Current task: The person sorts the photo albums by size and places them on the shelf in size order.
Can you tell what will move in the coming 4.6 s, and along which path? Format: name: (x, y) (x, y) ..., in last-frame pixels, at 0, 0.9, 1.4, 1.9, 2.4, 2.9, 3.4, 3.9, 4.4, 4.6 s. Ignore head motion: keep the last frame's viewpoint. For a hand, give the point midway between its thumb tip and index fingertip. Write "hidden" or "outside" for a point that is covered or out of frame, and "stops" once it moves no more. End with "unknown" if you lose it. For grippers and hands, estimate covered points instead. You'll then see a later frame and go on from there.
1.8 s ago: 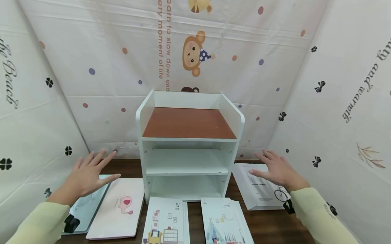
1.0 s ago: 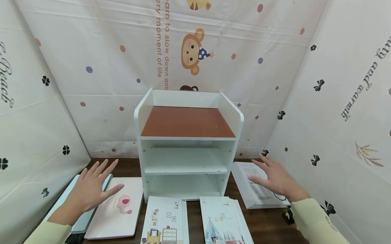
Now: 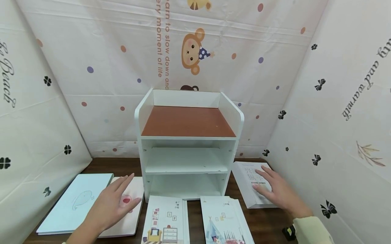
left hand: (136, 189) (154, 197) (168, 199) (177, 199) (187, 197) (201, 196) (212, 194) (219, 192) (225, 194) (226, 193)
right hand: (258, 181) (260, 190) (262, 192) (266, 192) (268, 192) (271, 192) (275, 190) (277, 188) stops

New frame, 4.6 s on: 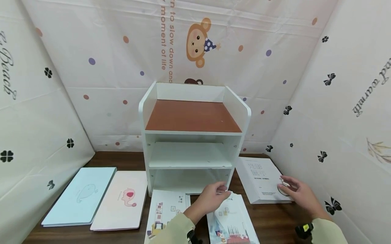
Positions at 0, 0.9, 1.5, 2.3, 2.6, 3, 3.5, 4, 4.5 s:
left hand: (231, 189) (246, 191) (248, 190) (253, 189) stops

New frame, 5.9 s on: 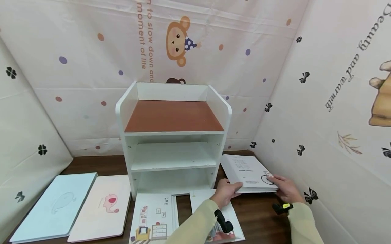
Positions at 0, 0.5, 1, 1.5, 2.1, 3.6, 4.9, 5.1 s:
left hand: (242, 183) (235, 178) (233, 179) (233, 180) (235, 180) (234, 177) (239, 163) (239, 160)
right hand: (273, 178) (270, 180) (270, 181) (270, 181) (273, 181) (282, 181) (286, 166) (286, 164)

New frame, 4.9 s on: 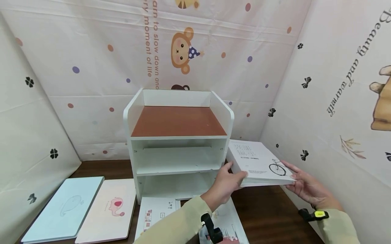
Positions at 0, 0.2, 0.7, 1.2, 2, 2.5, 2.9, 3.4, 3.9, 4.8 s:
left hand: (242, 167) (242, 164) (245, 157) (249, 152) (252, 143) (253, 137) (254, 134) (255, 131) (256, 127) (257, 125)
right hand: (290, 170) (290, 168) (291, 160) (294, 153) (296, 146) (298, 140) (298, 137) (300, 133) (301, 130) (304, 127)

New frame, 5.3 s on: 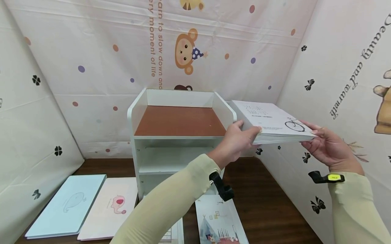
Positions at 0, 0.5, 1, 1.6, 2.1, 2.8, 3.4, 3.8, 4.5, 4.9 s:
left hand: (261, 124) (262, 121) (260, 116) (260, 111) (258, 107) (253, 104) (251, 104) (247, 103) (236, 105) (229, 103)

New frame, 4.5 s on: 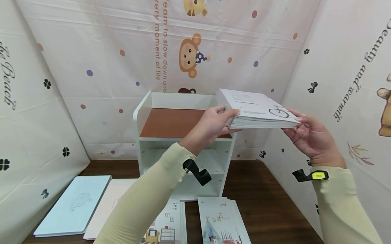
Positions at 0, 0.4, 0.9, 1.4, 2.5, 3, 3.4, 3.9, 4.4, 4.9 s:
left hand: (239, 107) (232, 106) (220, 106) (212, 105) (195, 106) (188, 107) (184, 108) (178, 111) (173, 115) (168, 118)
right hand: (294, 113) (287, 112) (274, 112) (267, 111) (252, 112) (246, 112) (244, 113) (240, 116) (235, 120) (231, 124)

